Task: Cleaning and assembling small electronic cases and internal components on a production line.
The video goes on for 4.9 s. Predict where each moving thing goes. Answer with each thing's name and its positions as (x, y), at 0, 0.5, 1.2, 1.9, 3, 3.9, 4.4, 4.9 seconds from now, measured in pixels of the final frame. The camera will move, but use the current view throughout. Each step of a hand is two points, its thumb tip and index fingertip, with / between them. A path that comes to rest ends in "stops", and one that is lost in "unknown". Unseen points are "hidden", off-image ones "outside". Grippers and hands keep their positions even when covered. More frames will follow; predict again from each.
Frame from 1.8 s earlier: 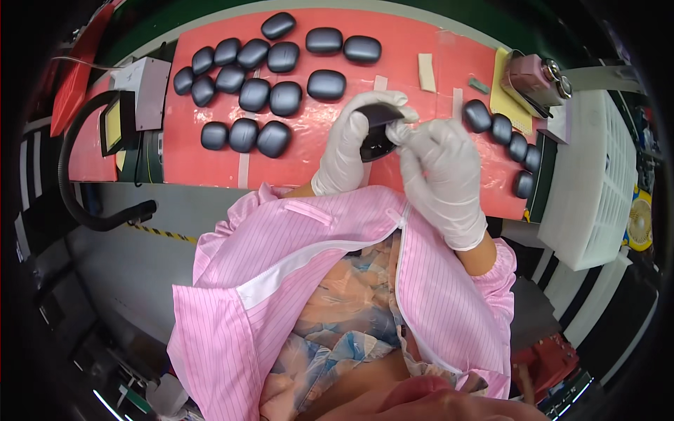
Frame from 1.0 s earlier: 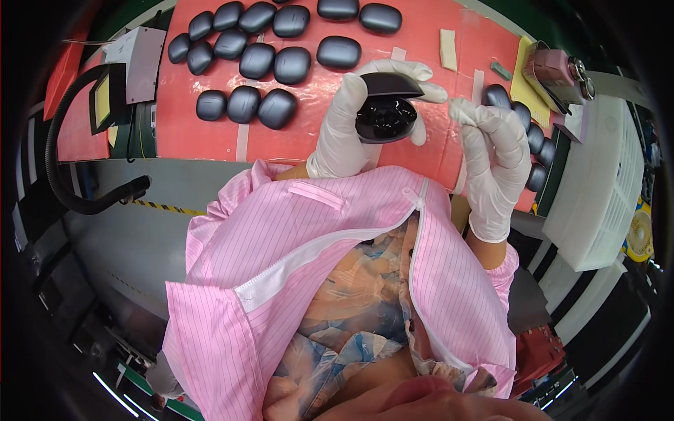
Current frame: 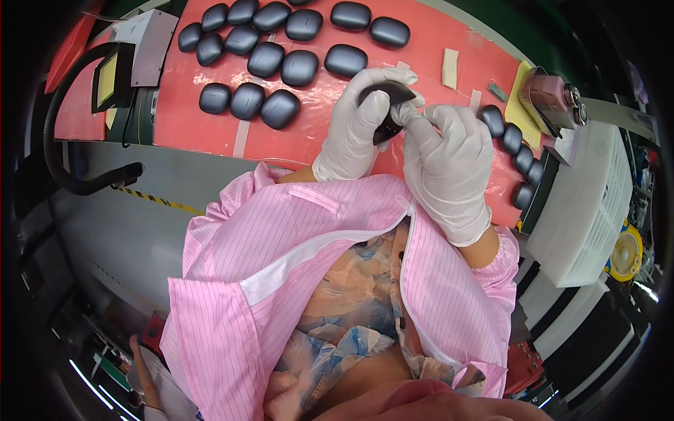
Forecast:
dark gray earbud charging case: (388, 109) (376, 103) (381, 114) (380, 100) (390, 108) (393, 110) (392, 114) (371, 94)
white wiping cloth: (406, 113) (421, 141) (426, 141) hidden (379, 125) (391, 118) (387, 119) (448, 131)
left hand: (379, 89)/(406, 77) (325, 70)/(408, 64) (327, 80)/(421, 76) (382, 118)/(399, 65) (368, 92)/(405, 86) (378, 81)/(415, 85) (394, 86)/(422, 90) (330, 47)/(417, 62)
right hand: (421, 133)/(410, 113) (422, 159)/(411, 147) (439, 147)/(436, 132) (404, 128)/(398, 109) (387, 142)/(384, 130) (394, 146)/(388, 121) (396, 137)/(390, 117) (451, 144)/(448, 123)

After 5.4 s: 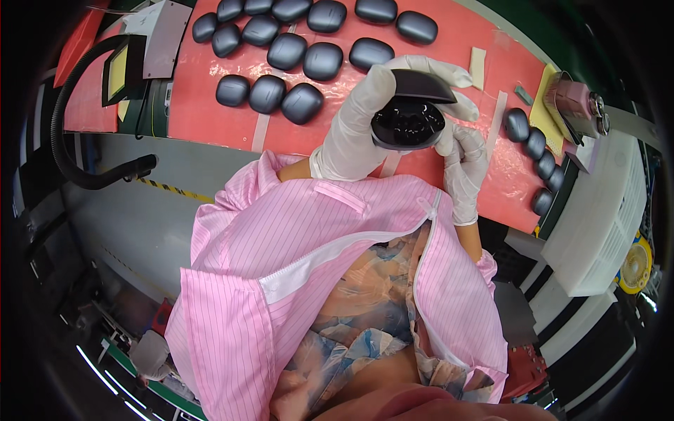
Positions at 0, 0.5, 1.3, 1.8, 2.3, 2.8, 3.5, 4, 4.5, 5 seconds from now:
dark gray earbud charging case: (410, 109) (411, 111) (403, 112) (404, 119) (405, 107) (400, 107) (391, 107) (399, 111) (414, 130) (423, 132)
white wiping cloth: (447, 139) (461, 129) (442, 140) (443, 141) (464, 133) (464, 124) (449, 111) (438, 120) (457, 121) (457, 121)
left hand: (368, 60)/(459, 82) (382, 74)/(445, 86) (359, 67)/(447, 83) (370, 83)/(452, 89) (375, 54)/(436, 81) (365, 54)/(431, 92) (364, 58)/(408, 94) (385, 75)/(426, 95) (402, 103)/(444, 119) (409, 105)/(454, 124)
right hand: (446, 138)/(446, 124) (463, 140)/(464, 122) (439, 140)/(436, 123) (438, 139)/(435, 122) (461, 143)/(462, 129) (456, 143)/(467, 124) (464, 119)/(456, 107) (461, 130)/(454, 106) (410, 162)/(433, 104) (419, 164)/(440, 104)

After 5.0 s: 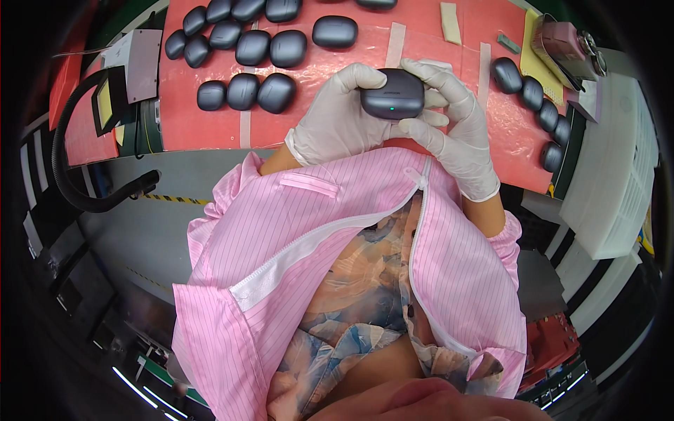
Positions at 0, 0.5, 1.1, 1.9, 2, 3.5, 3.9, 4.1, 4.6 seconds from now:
dark gray earbud charging case: (392, 94) (404, 91) (513, 135) (540, 145) stops
white wiping cloth: (435, 95) (435, 95) (435, 95) (435, 95) (435, 95) (435, 95) (421, 80) (413, 72) (418, 79)
dark gray earbud charging case: hidden hidden hidden hidden hidden (424, 119) (380, 122) (258, 152) (170, 167)
left hand: (375, 70)/(430, 82) (416, 115)/(414, 46) (422, 136)/(428, 74) unknown
right hand: (401, 130)/(408, 63) (443, 113)/(471, 67) (508, 138)/(527, 126) (520, 157)/(524, 141) (520, 158)/(524, 141) (451, 116)/(440, 91) (439, 82)/(432, 71) (423, 84)/(419, 72) (432, 90)/(423, 76)

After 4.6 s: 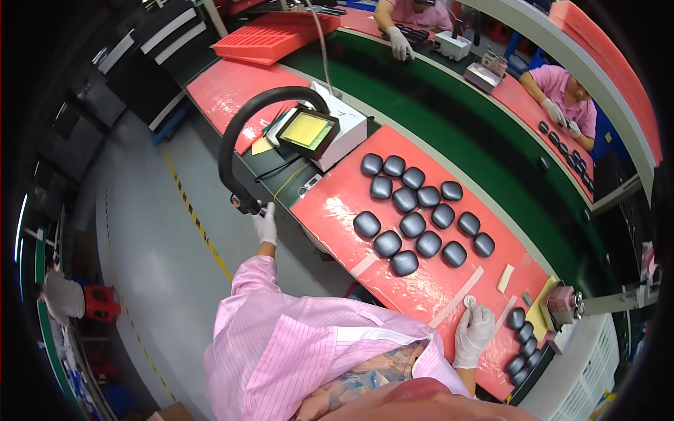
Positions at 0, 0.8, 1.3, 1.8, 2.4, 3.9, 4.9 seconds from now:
white wiping cloth: (470, 302) (474, 299) (493, 292) (490, 299) (497, 305) (466, 307) (492, 293)
dark gray earbud charging case: (249, 205) (380, 250) (453, 266) (455, 287) stops
left hand: (263, 203)/(265, 205) (372, 223)/(407, 235) (451, 231)/(477, 260) (459, 251)/(479, 280) (461, 259)/(478, 291) (442, 271)/(470, 275) (448, 250)/(468, 284)
right hand: (471, 312)/(472, 302) (475, 306)/(474, 298) (489, 302)/(493, 292) (480, 309)/(487, 296) (491, 313)/(503, 303) (467, 312)/(461, 302) (495, 300)/(500, 289)

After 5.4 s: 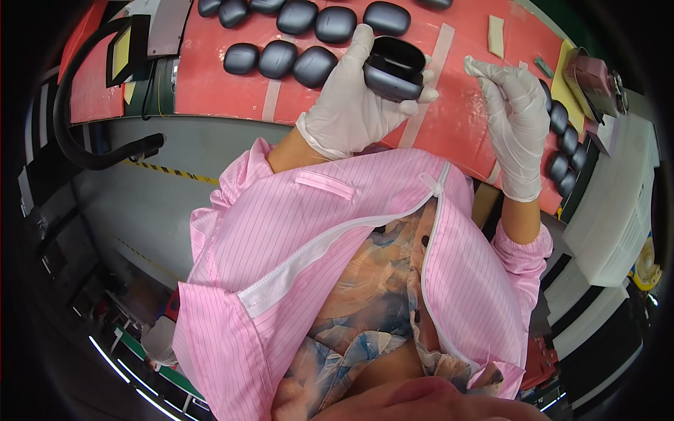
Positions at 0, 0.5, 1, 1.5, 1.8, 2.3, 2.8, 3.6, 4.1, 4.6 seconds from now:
white wiping cloth: (474, 67) (453, 69) (408, 90) (459, 108) (456, 104) (463, 99) (472, 107) (474, 104) stops
dark gray earbud charging case: (394, 69) (401, 73) (405, 73) (401, 75) (401, 75) (413, 93) (415, 103) (428, 98) (478, 132) (525, 165)
dark gray earbud charging case: (544, 95) (544, 95) (544, 95) (544, 95) (544, 95) (544, 95) (544, 95) (544, 95) (544, 95) (521, 94)
left hand: (356, 24)/(416, 60) (369, 23)/(418, 56) (369, 32)/(423, 60) (362, 30)/(421, 61) (352, 25)/(432, 57) (361, 26)/(462, 75) (390, 53)/(469, 78) (402, 47)/(461, 104) (487, 171)/(512, 89) (512, 92)/(545, 85)
right hand: (487, 79)/(480, 68) (463, 88)/(457, 69) (422, 110)/(406, 87) (464, 117)/(456, 97) (470, 106)/(470, 87) (470, 108)/(471, 89) (472, 116)/(484, 94) (428, 130)/(450, 74) (476, 151)/(499, 126) (525, 166)/(540, 162)

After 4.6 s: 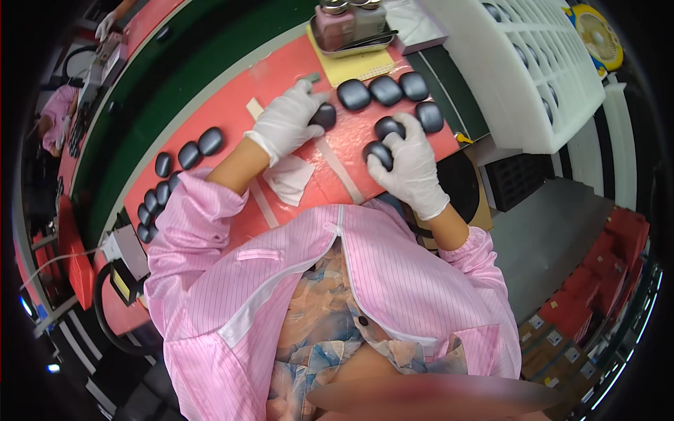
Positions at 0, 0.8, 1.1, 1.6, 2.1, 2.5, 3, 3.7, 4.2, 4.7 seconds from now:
white wiping cloth: (289, 179) (289, 179) (289, 179) (289, 179) (289, 179) (289, 179) (289, 179) (289, 179) (312, 142) (322, 141)
dark gray earbud charging case: (323, 116) (337, 132) (403, 162) (480, 120) hidden hidden hidden hidden hidden hidden
dark gray earbud charging case: (354, 95) (351, 104) (422, 128) (482, 95) hidden hidden hidden hidden hidden hidden
dark gray earbud charging case: (385, 91) (385, 91) (385, 91) (385, 91) (386, 96) (377, 95) (578, 60) hidden hidden hidden
dark gray earbud charging case: (429, 116) (429, 116) (429, 116) (429, 116) (429, 116) (418, 129) (591, 60) hidden hidden hidden
left hand: (316, 123)/(326, 87) (334, 152)/(345, 125) (396, 170)/(413, 149) (432, 145)/(434, 77) (384, 113)/(382, 76) (372, 115)/(379, 68) (381, 131)/(383, 70) (179, 115)/(164, 99) (187, 31)/(173, 31) (174, 21)/(156, 27)
right hand: (378, 157)/(388, 138) (573, 97)/(580, 92) (417, 146)/(411, 118) (491, 128)/(484, 104) (598, 101)/(597, 91) (411, 137)/(419, 116) (577, 62)/(581, 55) (519, 60)/(509, 44) (334, 147)/(323, 142) (351, 149)/(335, 140)

